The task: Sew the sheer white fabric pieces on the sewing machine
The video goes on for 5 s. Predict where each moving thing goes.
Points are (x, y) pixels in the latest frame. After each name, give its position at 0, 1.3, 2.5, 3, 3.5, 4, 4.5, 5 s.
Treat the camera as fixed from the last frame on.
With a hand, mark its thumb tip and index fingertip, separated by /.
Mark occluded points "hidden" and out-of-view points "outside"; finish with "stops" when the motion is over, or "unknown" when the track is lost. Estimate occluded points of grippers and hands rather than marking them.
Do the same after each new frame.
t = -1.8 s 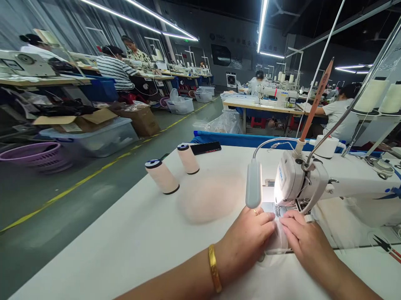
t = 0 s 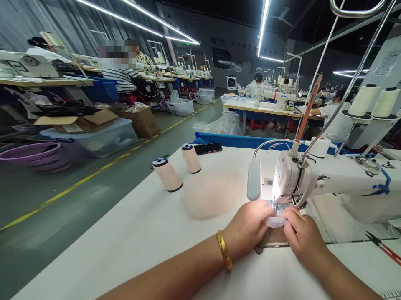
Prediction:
sheer white fabric piece: (276, 222) (273, 222) (276, 224) (277, 225) (275, 221) (275, 216) (271, 230) (276, 228)
left hand: (270, 217)/(273, 224) (269, 220)/(273, 229) (270, 224)/(269, 234) (268, 229)/(267, 240) (268, 220)/(269, 232) (269, 215)/(271, 224) (270, 223)/(263, 225) (263, 222)/(266, 228)
right hand: (290, 220)/(282, 226) (284, 222)/(279, 232) (285, 230)/(276, 232) (286, 231)/(275, 231) (286, 225)/(275, 225) (287, 223)/(275, 219) (280, 234)/(275, 234) (285, 236)/(277, 240)

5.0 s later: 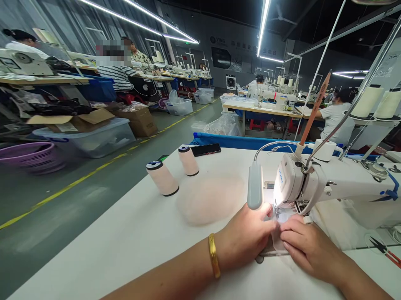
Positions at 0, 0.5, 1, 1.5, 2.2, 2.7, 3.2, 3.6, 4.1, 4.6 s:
sheer white fabric piece: (278, 235) (283, 229) (280, 229) (280, 228) (278, 223) (280, 218) (281, 214) stops
left hand: (264, 228)/(268, 234) (273, 239)/(277, 244) (272, 236)/(279, 241) (270, 236)/(279, 240) (269, 230)/(278, 236) (270, 225)/(275, 231) (275, 226)/(271, 227) (270, 218)/(268, 228) (270, 223)/(271, 232) (268, 217)/(269, 227)
right hand: (288, 244)/(279, 248) (295, 227)/(287, 222) (289, 238)/(279, 237) (290, 235)/(278, 236) (291, 229)/(279, 227) (291, 236)/(277, 236) (288, 223)/(283, 229) (285, 229)/(278, 234) (288, 235)/(276, 235) (289, 231)/(276, 228)

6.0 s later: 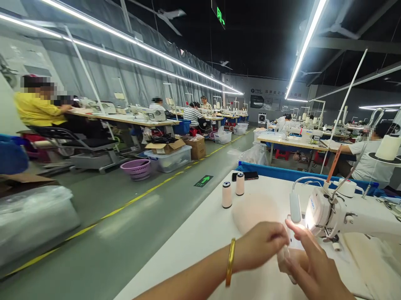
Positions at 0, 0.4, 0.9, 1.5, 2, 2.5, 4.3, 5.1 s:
sheer white fabric piece: (286, 254) (257, 221) (250, 212) (250, 216) (251, 214) (256, 217) (260, 215) (260, 215)
sheer white fabric piece: hidden hidden hidden hidden hidden hidden outside (316, 292)
left hand: (285, 242)/(284, 248) (256, 205)/(257, 210) (251, 191)/(252, 195) (252, 205)/(255, 211) (245, 193)/(247, 198) (257, 225)/(258, 201) (309, 290)/(327, 291) (300, 285)/outside
right hand: (289, 264)/(286, 229) (271, 230)/(276, 236) (264, 194)/(269, 187) (257, 219)/(256, 219) (264, 195)/(268, 202) (266, 189)/(267, 191) outside (325, 274)/(328, 285)

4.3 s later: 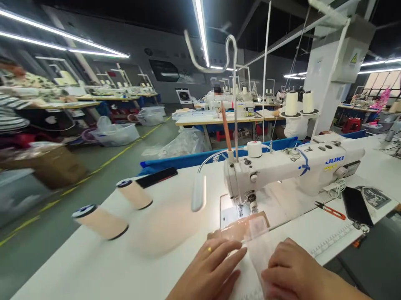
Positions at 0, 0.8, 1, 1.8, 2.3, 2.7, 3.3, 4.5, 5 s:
sheer white fabric piece: (256, 262) (245, 262) (239, 255) (238, 261) (239, 258) stops
left hand: (232, 272)/(249, 258) (227, 270)/(231, 282) (220, 267)/(215, 279) (239, 241)/(231, 246) (241, 237)/(235, 247) (242, 237)/(235, 242) (242, 239)/(234, 242) (243, 235)/(241, 238) (242, 233)/(248, 232)
right hand: (269, 282)/(267, 279) (254, 239)/(256, 247) (254, 237)/(258, 243) (240, 237)/(245, 239) (241, 232)/(246, 238) (242, 233)/(248, 242) (242, 235)/(246, 243) (246, 232)/(247, 239) (245, 231)/(243, 237)

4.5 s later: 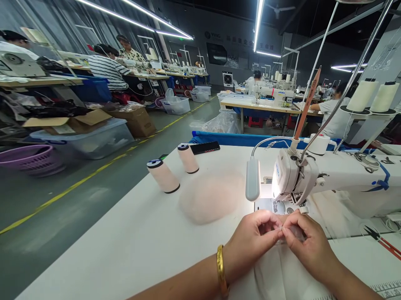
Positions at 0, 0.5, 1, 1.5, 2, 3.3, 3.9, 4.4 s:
sheer white fabric piece: (280, 254) (279, 253) (280, 253) (279, 253) (282, 252) (280, 250) (281, 243) (281, 236)
left hand: (286, 233)/(281, 234) (285, 230)/(289, 230) (283, 229)/(278, 237) (285, 229)/(285, 236) (284, 228)/(281, 230) (275, 232)/(273, 242) (274, 229)/(276, 232) (272, 227)/(278, 223)
right hand: (285, 228)/(285, 236) (286, 228)/(283, 233) (286, 226)/(285, 233) (281, 230)/(280, 231) (284, 224)/(286, 231) (283, 219)/(282, 224) (290, 223)/(277, 224) (291, 218)/(278, 214)

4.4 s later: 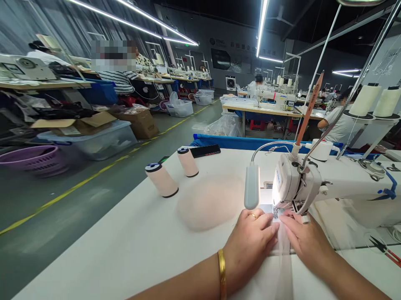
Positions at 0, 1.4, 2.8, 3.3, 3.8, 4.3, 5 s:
sheer white fabric piece: (282, 246) (285, 225) (280, 237) (280, 226) (280, 235) (279, 233) (279, 227)
left hand: (273, 236)/(278, 231) (273, 228)/(270, 236) (265, 236)/(278, 237) (267, 225)/(273, 233) (275, 250)/(278, 258) (270, 232)/(274, 241) (275, 230)/(276, 240)
right hand: (293, 226)/(279, 221) (295, 216)/(292, 229) (281, 256)/(281, 237) (292, 219)/(282, 222) (293, 252)/(284, 257) (290, 242)/(281, 244) (287, 244)/(278, 241)

